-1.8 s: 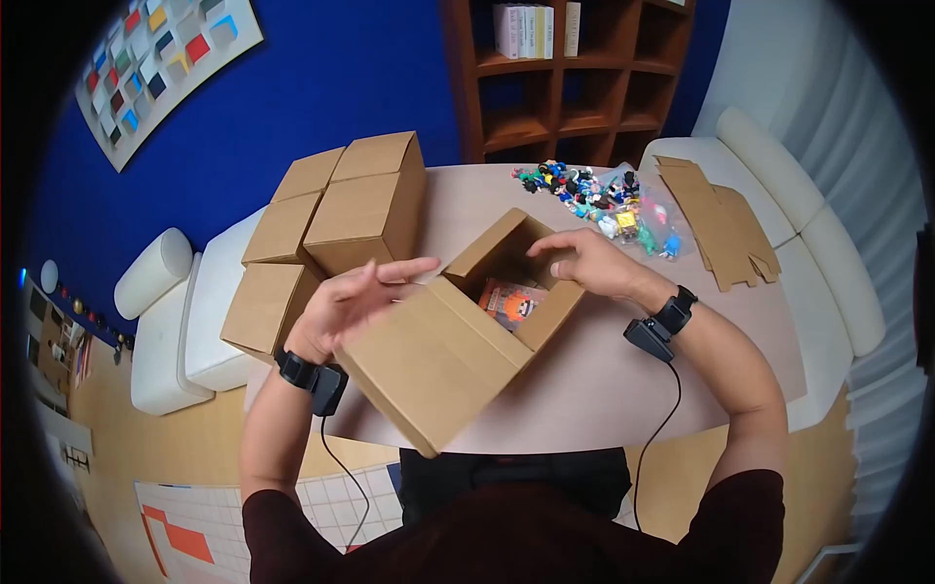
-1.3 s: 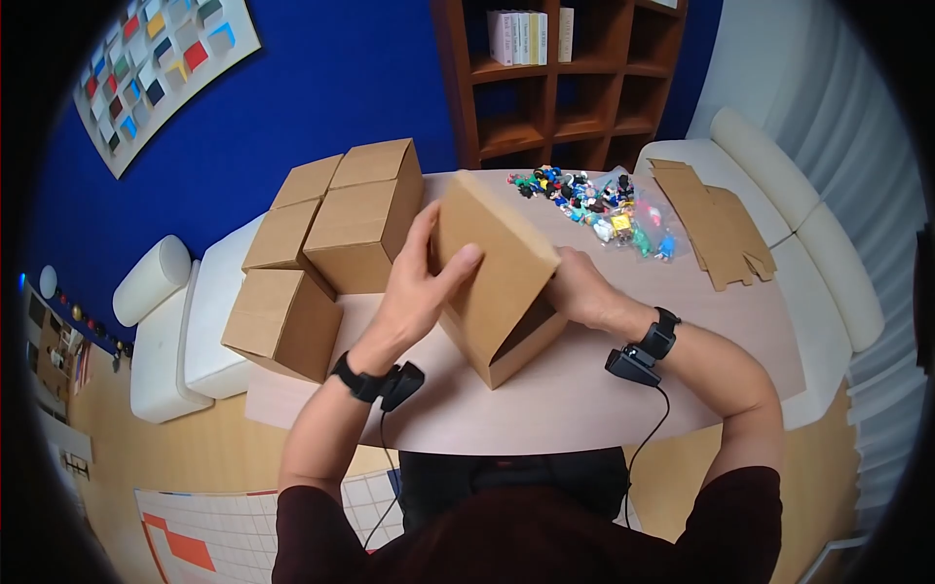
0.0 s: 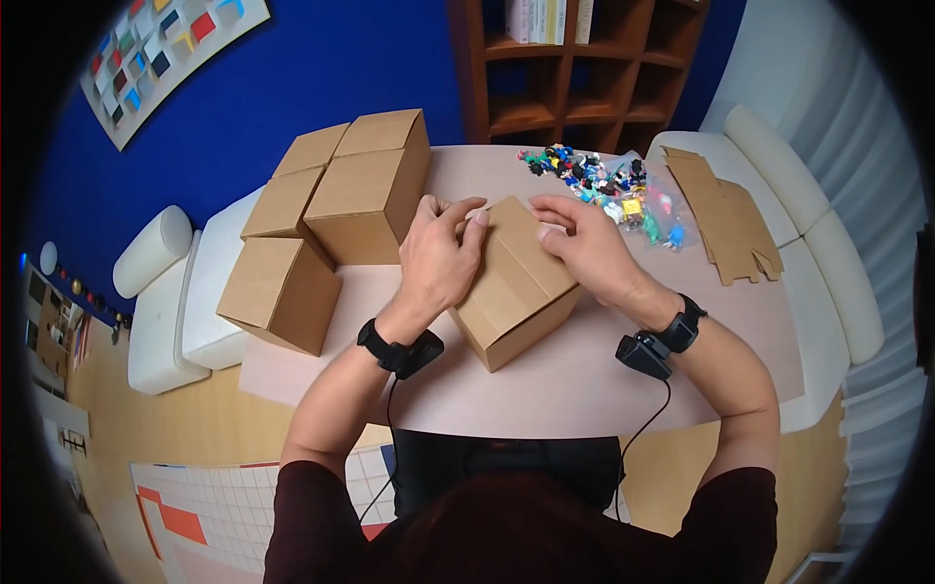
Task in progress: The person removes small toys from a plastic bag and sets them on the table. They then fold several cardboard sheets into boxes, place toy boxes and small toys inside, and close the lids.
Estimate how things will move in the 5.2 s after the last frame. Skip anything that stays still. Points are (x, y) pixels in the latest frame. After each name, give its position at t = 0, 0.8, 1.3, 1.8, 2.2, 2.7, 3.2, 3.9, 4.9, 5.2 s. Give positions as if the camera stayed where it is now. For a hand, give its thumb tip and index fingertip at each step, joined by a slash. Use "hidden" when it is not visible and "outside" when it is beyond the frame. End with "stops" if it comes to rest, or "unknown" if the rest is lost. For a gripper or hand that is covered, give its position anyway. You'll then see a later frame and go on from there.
brown cardboard box: (513, 289) (512, 293) (514, 295) (512, 298) (457, 293) (399, 312) (365, 291) (354, 290) stops
pink pig toy: (665, 204) (665, 204) (665, 204) (665, 204) (665, 204) (665, 204) (665, 204) (668, 190) (591, 211) (567, 218)
clear plastic bag: hidden hidden hidden hidden hidden hidden (672, 210) (667, 194) (585, 219) (582, 220)
left hand: (484, 215)/(479, 205) (500, 230)/(492, 206) (520, 229)/(523, 203) (520, 231)/(526, 209) (516, 334)/(504, 260) (444, 397)/(425, 312) (342, 349)/(397, 284) (580, 251)/(586, 213) (572, 204)/(572, 193) (573, 212)/(573, 205)
right hand: (543, 233)/(535, 203) (534, 232)/(523, 213) (530, 210)/(511, 222) (524, 221)/(507, 226) (495, 260)/(489, 230) (449, 292)/(472, 273) (617, 189)/(630, 171) (668, 180)/(660, 178) (589, 216)/(570, 215) (590, 213)/(566, 217)

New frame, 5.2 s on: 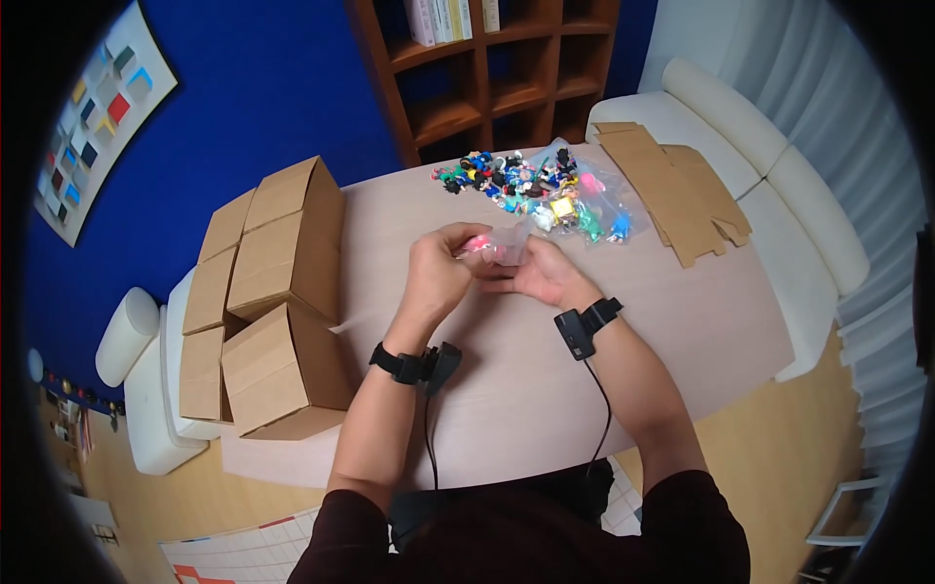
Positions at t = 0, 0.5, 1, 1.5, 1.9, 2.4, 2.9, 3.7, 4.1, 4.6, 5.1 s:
pink pig toy: (481, 247) (470, 253) (500, 257) (502, 280) (524, 240) stops
clear plastic bag: (498, 245) (484, 245) (492, 240) (484, 265) (454, 274) (470, 272) (430, 249) stops
yellow sponge toy: (561, 207) (561, 207) (561, 207) (561, 207) (561, 207) (561, 207) (519, 225) (472, 254) (482, 254) (511, 284) (509, 286)
clear plastic bag: hidden hidden hidden hidden (566, 214) (569, 214) (540, 241) (491, 268) (495, 270) (499, 262) (463, 253)
left hand: (483, 241)/(485, 230) (448, 234)/(445, 249) (458, 232)/(458, 223) (459, 249)/(462, 237) (434, 256)/(423, 245) (458, 242)/(458, 225) (491, 239)/(485, 222) (460, 239)/(460, 243) (464, 237)/(459, 232) (484, 228)/(483, 229) (468, 247)/(472, 239)
right hand: (511, 231)/(486, 240) (509, 244)/(504, 243) (506, 244)/(489, 244) (495, 268)/(481, 260) (511, 243)/(516, 230) (572, 227)/(570, 194) (544, 204)/(537, 203) (518, 253)/(516, 255) (519, 255)/(511, 262) (517, 253)/(492, 266) (510, 267)/(501, 262)

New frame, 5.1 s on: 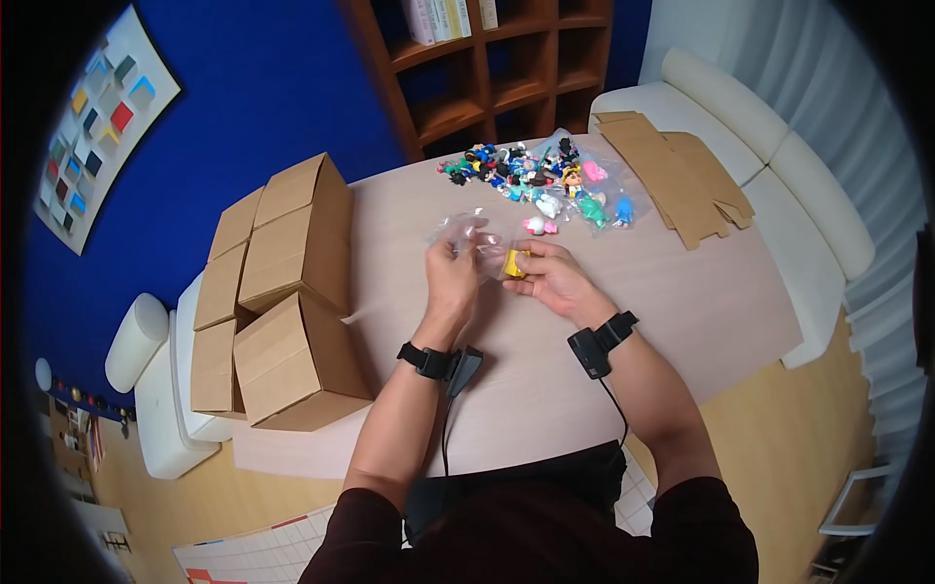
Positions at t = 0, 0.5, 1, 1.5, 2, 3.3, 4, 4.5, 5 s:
yellow sponge toy: (516, 263) (503, 234) stops
clear plastic bag: (470, 238) (483, 257) (480, 255) (443, 239) stops
white cat toy: (548, 206) (548, 206) (548, 206) (546, 214) (546, 220) (496, 259) (509, 262) (524, 266) (523, 271)
clear plastic bag: hidden (550, 208) (550, 208) (547, 217) (549, 224) (502, 269) (517, 267) (516, 252) (512, 262)
left hand: (475, 233)/(479, 226) (468, 252)/(441, 219) (494, 247)/(493, 230) (499, 261)/(502, 255) (489, 245)/(505, 238) (472, 240)/(476, 248) (492, 241)/(493, 249) (509, 223)/(495, 216) (510, 250)/(495, 257)
right hand: (517, 252)/(507, 248) (566, 236)/(568, 200) (559, 241)/(566, 212) (556, 237)/(560, 231) (563, 238)/(558, 214) (512, 269)/(500, 251) (533, 241)/(523, 243) (532, 237)/(511, 237) (527, 243)/(507, 240)

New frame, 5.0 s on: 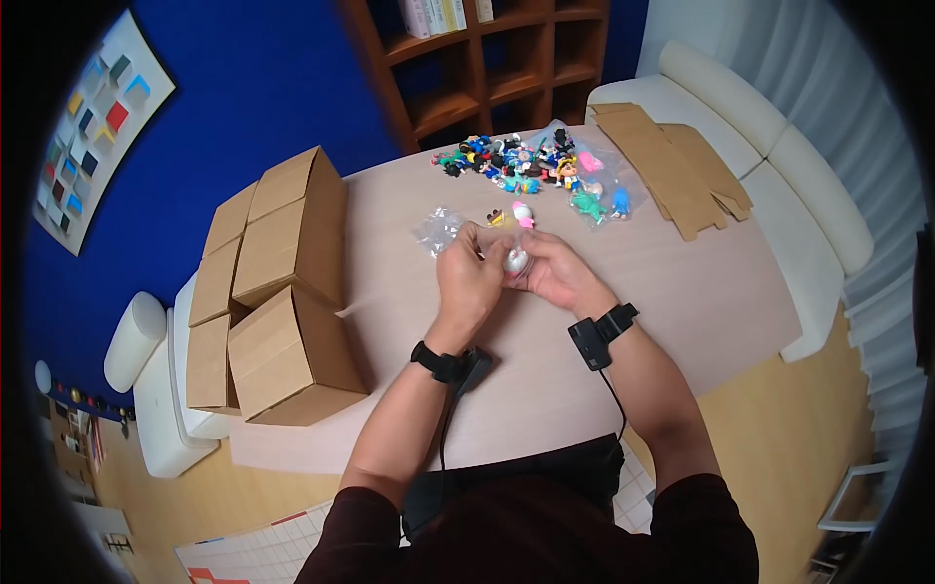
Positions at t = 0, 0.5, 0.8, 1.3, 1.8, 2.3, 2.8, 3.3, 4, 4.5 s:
white cat toy: (517, 261) (504, 270) (497, 278) (527, 237) stops
clear plastic bag: (505, 251) (488, 245) (474, 245) (445, 248) (476, 282) stops
green dinosaur toy: (589, 204) (589, 204) (589, 204) (589, 204) (589, 204) (609, 172) (468, 244) (482, 239) (516, 251) (514, 255)
clear plastic bag: hidden (586, 207) (586, 207) (586, 207) (586, 209) (590, 175) (484, 256) (507, 251) (513, 236) (489, 244)
left hand: (505, 241)/(489, 248) (505, 248)/(490, 251) (492, 242)/(475, 241) (457, 253)/(434, 203) (440, 276)/(461, 232) (494, 238)/(496, 215) (480, 240)/(482, 227) (471, 232)/(469, 246) (513, 195)/(491, 206) (462, 224)/(470, 214)
right hand: (522, 233)/(502, 231) (509, 249)/(495, 238) (503, 261)/(488, 256) (553, 234)/(551, 211) (587, 225)/(595, 204) (602, 191)/(597, 179) (542, 216)/(539, 204) (538, 222)/(526, 229) (537, 217)/(507, 228) (522, 244)/(507, 238)

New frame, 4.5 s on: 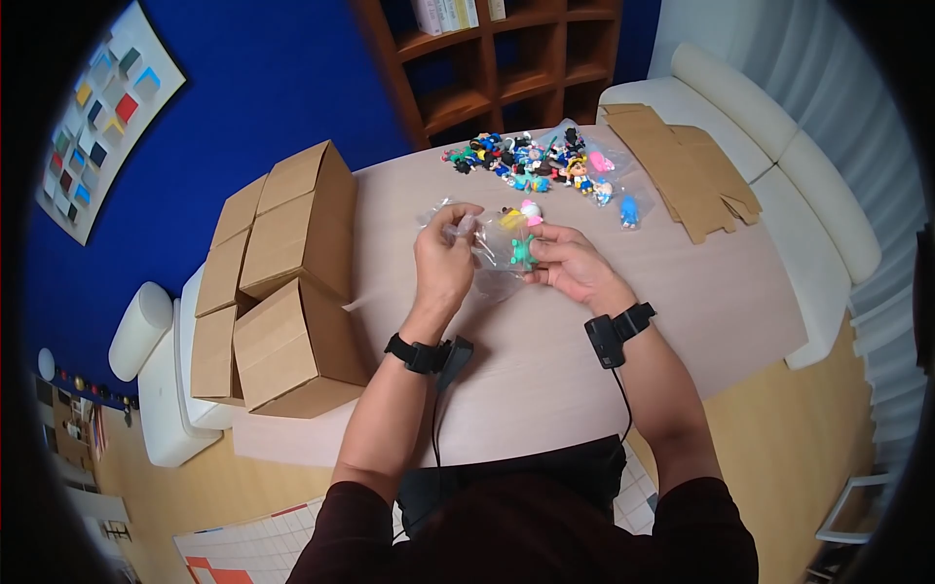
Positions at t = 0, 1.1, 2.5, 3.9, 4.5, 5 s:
green dinosaur toy: (522, 253) (540, 241) stops
clear plastic bag: (497, 241) (470, 261) (492, 319) stops
blue toy figure: (628, 210) (628, 206) (501, 283) (502, 250) (506, 218) (526, 249)
clear plastic bag: (631, 209) (629, 204) (497, 267) (536, 245) (532, 248) (525, 230)
left hand: (471, 221)/(479, 211) (465, 266)/(439, 214) (498, 237)/(498, 256) (497, 232)/(511, 223) (504, 219)/(496, 222) (506, 191)/(496, 197)
right hand: (530, 242)/(515, 235) (629, 216)/(640, 195) (519, 254)/(511, 236) (563, 227)/(556, 213) (542, 227)/(531, 227) (544, 218)/(517, 224)

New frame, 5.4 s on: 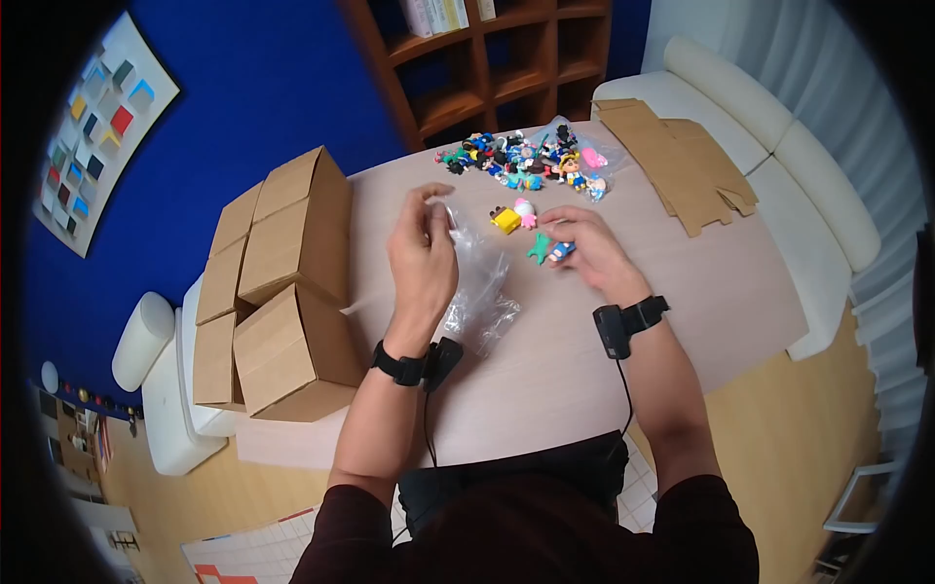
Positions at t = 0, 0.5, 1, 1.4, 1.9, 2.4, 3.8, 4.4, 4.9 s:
blue toy figure: (561, 253) (560, 229) (563, 239) (563, 239) (563, 239) (563, 239) hidden hidden hidden
clear plastic bag: (470, 255) (457, 263) (439, 259) (439, 259) (439, 259) (439, 259) (439, 259) hidden hidden
figurine with yellow hat: (570, 171) (570, 171) (570, 171) (570, 171) (547, 179) (559, 165) hidden hidden hidden
figurine in light blue dress: (596, 187) (596, 187) (596, 187) (596, 187) (593, 184) (591, 181) (514, 275) (481, 230) (480, 228)
clear plastic bag: (598, 190) (598, 190) (598, 190) (598, 190) (593, 188) (590, 186) (527, 255) (515, 239) (509, 238)
left hand: (440, 209)/(449, 197) (471, 274)/(446, 236) (465, 258)/(443, 225) (466, 251)/(452, 225) (471, 255)/(460, 233) (462, 254)/(455, 235) (516, 255)/(513, 236) (476, 227)/(488, 224) (466, 213)/(476, 216)
right hand: (545, 230)/(537, 220) (555, 239)/(558, 203) (596, 216)/(594, 181) (591, 214)/(591, 191) (557, 191)/(559, 174) (597, 188)/(598, 171) (545, 228)/(540, 232) (567, 213)/(558, 216) (547, 233)/(546, 236)

